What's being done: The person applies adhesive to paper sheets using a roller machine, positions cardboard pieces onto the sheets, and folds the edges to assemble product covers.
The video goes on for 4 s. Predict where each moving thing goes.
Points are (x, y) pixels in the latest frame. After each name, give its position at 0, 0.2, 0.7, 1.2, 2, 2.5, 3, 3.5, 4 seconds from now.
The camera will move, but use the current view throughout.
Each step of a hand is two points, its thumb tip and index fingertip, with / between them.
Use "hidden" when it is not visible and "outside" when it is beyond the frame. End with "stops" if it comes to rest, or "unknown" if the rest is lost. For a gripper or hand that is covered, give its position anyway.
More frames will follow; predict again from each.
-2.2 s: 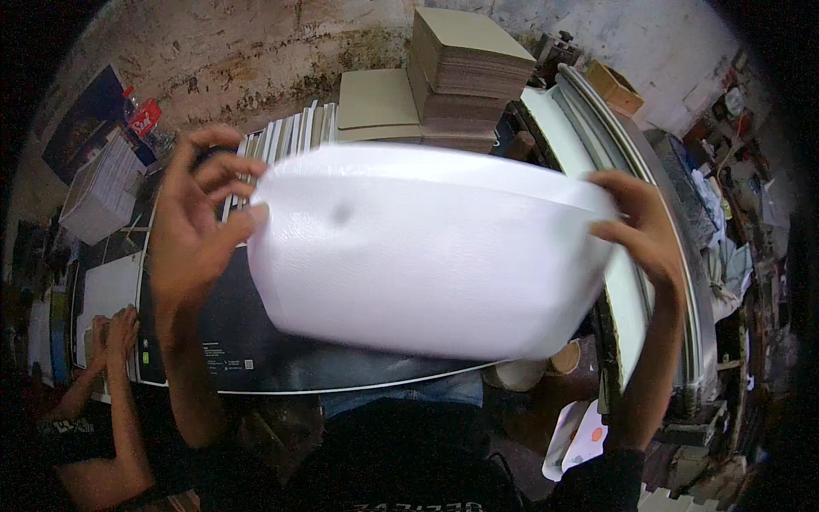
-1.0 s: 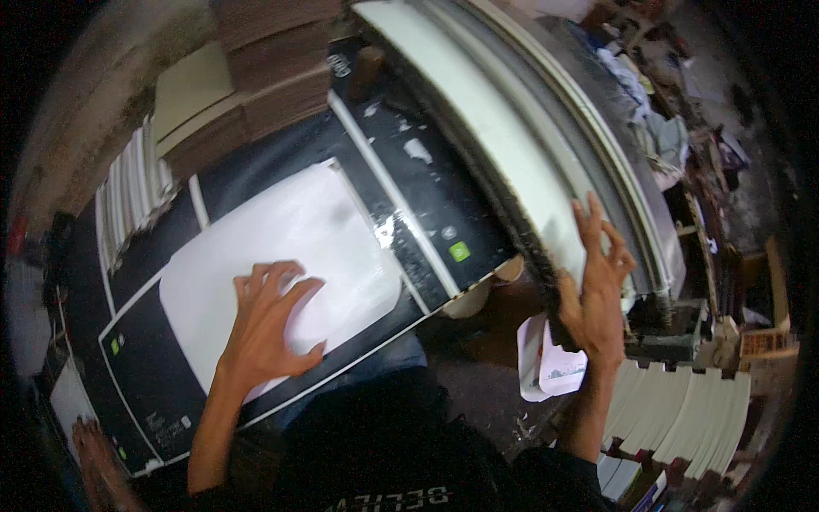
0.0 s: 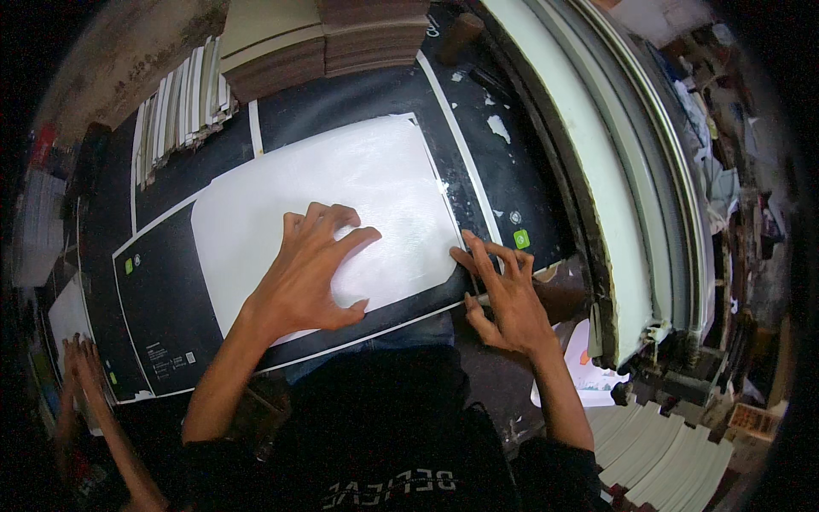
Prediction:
white glued paper sheet: (328, 225) (324, 225) (307, 237) (297, 238) (329, 221) (317, 223) (312, 228) (318, 222) (318, 222)
grey cardboard panel: (270, 20) (270, 20) (270, 20) (270, 20) (270, 20) (270, 20) (270, 20) (243, 35) (209, 224)
left hand: (354, 308)/(373, 238) (358, 304)/(374, 238) (237, 309)/(231, 248) (239, 310)/(233, 246) (248, 298)/(257, 207) (294, 298)/(309, 213) (309, 289)/(316, 212) (277, 279)/(252, 227) (198, 257)/(169, 237)
right hand: (473, 306)/(471, 235) (475, 322)/(470, 256) (344, 381)/(315, 346) (304, 381)/(280, 354) (498, 303)/(531, 255) (453, 323)/(473, 257) (333, 127)/(328, 34) (298, 73)/(259, 53) (290, 232)/(303, 183)

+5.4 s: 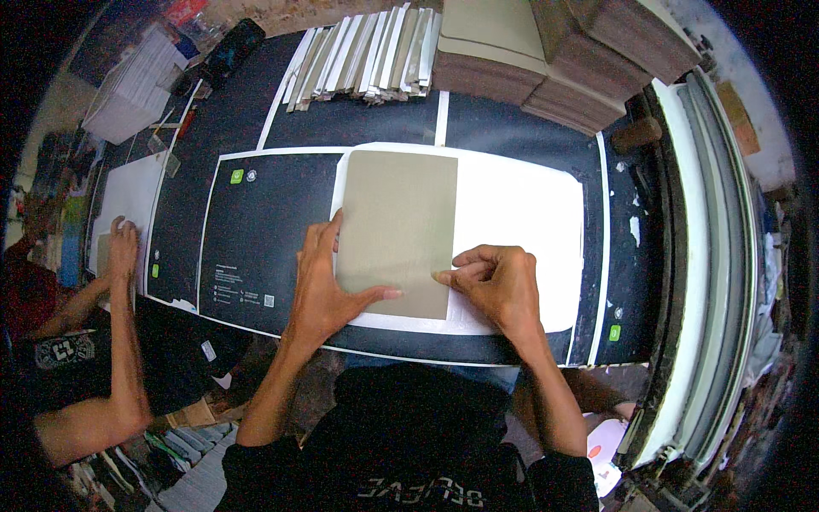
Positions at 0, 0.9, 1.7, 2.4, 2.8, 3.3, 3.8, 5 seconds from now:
grey cardboard panel: hidden hidden hidden hidden hidden hidden (490, 30) (519, 232)
grey cardboard panel: hidden hidden hidden (576, 52) outside (486, 32) (488, 39) (488, 39)
left hand: (393, 296)/(344, 211) (448, 236)/(449, 184) (442, 234)/(442, 185) (441, 233)/(438, 183) unknown
right hand: (445, 275)/(461, 265) (450, 274)/(464, 260) (468, 220)/(491, 169) (601, 145)/(618, 113) (581, 81)/(584, 47) (504, 69)/(491, 47) (495, 80)/(476, 52) (556, 290)/(569, 276)

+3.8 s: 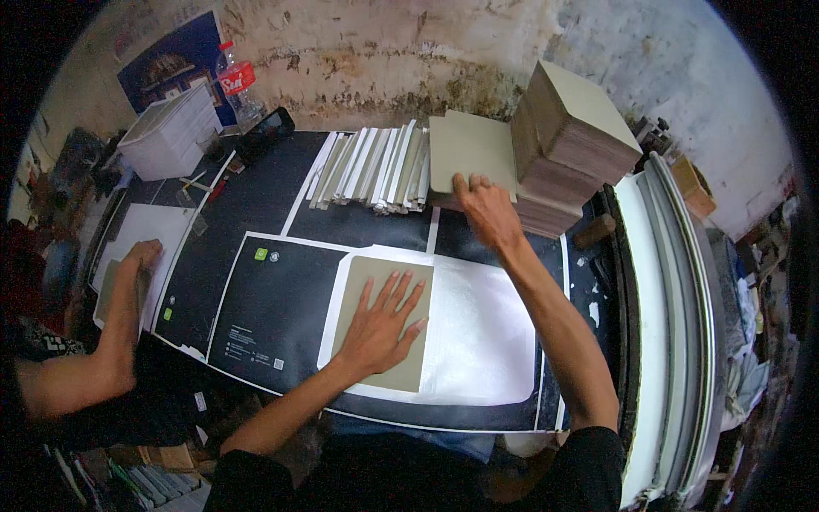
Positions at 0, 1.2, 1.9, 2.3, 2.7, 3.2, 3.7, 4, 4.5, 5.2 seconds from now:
grey cardboard panel: (473, 154) (488, 323) (485, 330) stops
right hand: (475, 197)/(461, 173) (521, 369)/(534, 357) (522, 376)/(533, 365) (518, 377)/(531, 366) (520, 377)/(531, 366) (519, 378)/(531, 368) (482, 383)/(516, 300) (480, 384)/(508, 300) (480, 382)/(505, 292) (484, 378)/(507, 291)

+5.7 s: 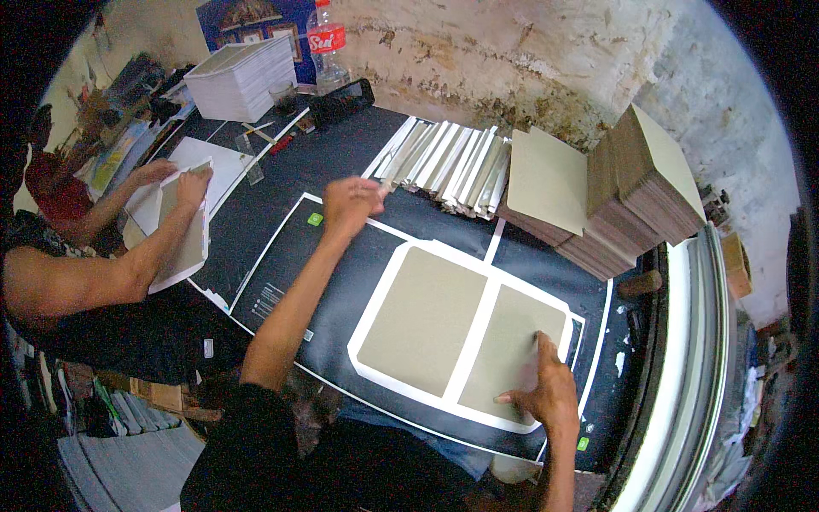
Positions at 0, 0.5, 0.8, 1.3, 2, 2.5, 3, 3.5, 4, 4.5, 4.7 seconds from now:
narrow cardboard spine strip: (407, 160) (550, 308) (552, 326) (485, 335) (476, 342) (476, 336) stops
left hand: (386, 196)/(379, 192) (457, 385)/(474, 376) (468, 386)/(479, 386) (481, 341)/(487, 340) (468, 321)/(472, 292) (473, 353)/(488, 300) (472, 351)/(488, 299) (469, 355)/(489, 298) stops
right hand: (505, 400)/(545, 331) (492, 387)/(500, 358) (494, 389)/(494, 387) (461, 396)/(454, 387) (461, 391)/(457, 394) (458, 387)/(454, 390) (459, 386)/(453, 389) (471, 383)/(479, 385) (459, 388)/(473, 387) stops

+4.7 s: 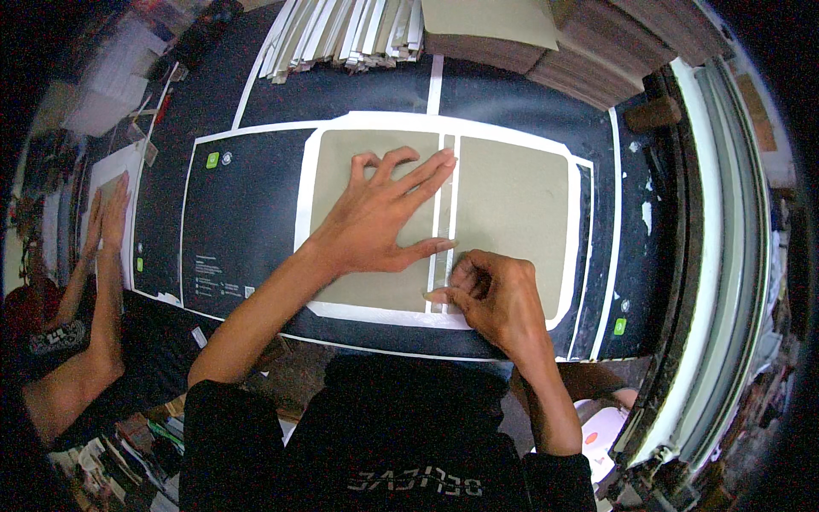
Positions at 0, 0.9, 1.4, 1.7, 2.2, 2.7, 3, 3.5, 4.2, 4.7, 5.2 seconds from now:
white glued paper sheet: (438, 218) (438, 218) (428, 240) (421, 260) (426, 260) (442, 262) (440, 265) (434, 260) (440, 265) (437, 258) (435, 258)
grey cardboard panel: (372, 216) (372, 216) (357, 235) (349, 251) stops
grey cardboard panel: (511, 221) (511, 221) (497, 239) (486, 261) (478, 265) stops
narrow cardboard spine strip: (444, 221) (442, 221) (429, 266) stops
left hand: (442, 246)/(453, 162) (441, 239)/(446, 163) (420, 243)/(403, 178) (416, 248)/(407, 188) (527, 212)/(535, 164) (529, 188)/(550, 169) (527, 176)/(557, 156) (519, 189)/(539, 162) (534, 199)/(554, 144) (527, 184)/(554, 155) (516, 207)/(547, 177)
right hand: (450, 287)/(465, 288) (455, 287)/(485, 261) (455, 272)/(484, 192) (500, 252)/(524, 202) (557, 197)/(554, 174) (544, 196)/(546, 177) (541, 191)/(542, 178) (547, 183)/(544, 174) (552, 196)/(552, 181) (549, 198)/(550, 183) (551, 190)/(550, 177)

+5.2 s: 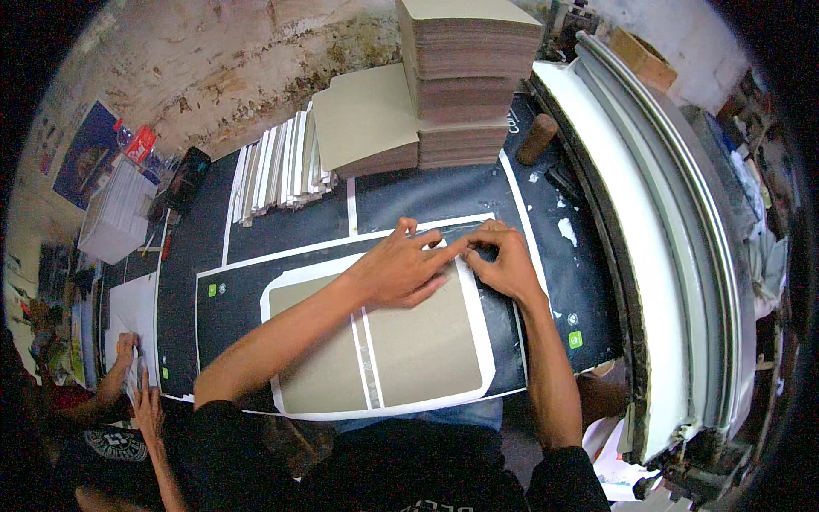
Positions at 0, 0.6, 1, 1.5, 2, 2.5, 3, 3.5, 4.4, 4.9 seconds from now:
white glued paper sheet: (372, 333) (373, 332) (373, 330) (373, 331) (372, 335) (369, 335) (373, 331) (389, 328) stops
grey cardboard panel: (317, 343) (317, 343) (317, 343) (317, 343) (317, 343) (318, 344) (326, 344) (351, 342) stops
left hand: (442, 276)/(459, 243) (449, 260)/(459, 210) (448, 252)/(470, 212) (444, 254)/(463, 219) (440, 296)/(448, 243) (383, 353)/(368, 303) (377, 359)/(362, 310) (325, 297)/(290, 267) (316, 289)/(293, 261) (302, 283)/(282, 252)
right hand: (468, 251)/(465, 240) (475, 250)/(474, 237) (472, 257)/(472, 249) (472, 255)/(473, 248) (484, 250)/(490, 193) (439, 300)/(457, 219) (432, 331)/(405, 297) (404, 332)/(386, 302) (329, 282)/(316, 256) (319, 274)/(312, 263)

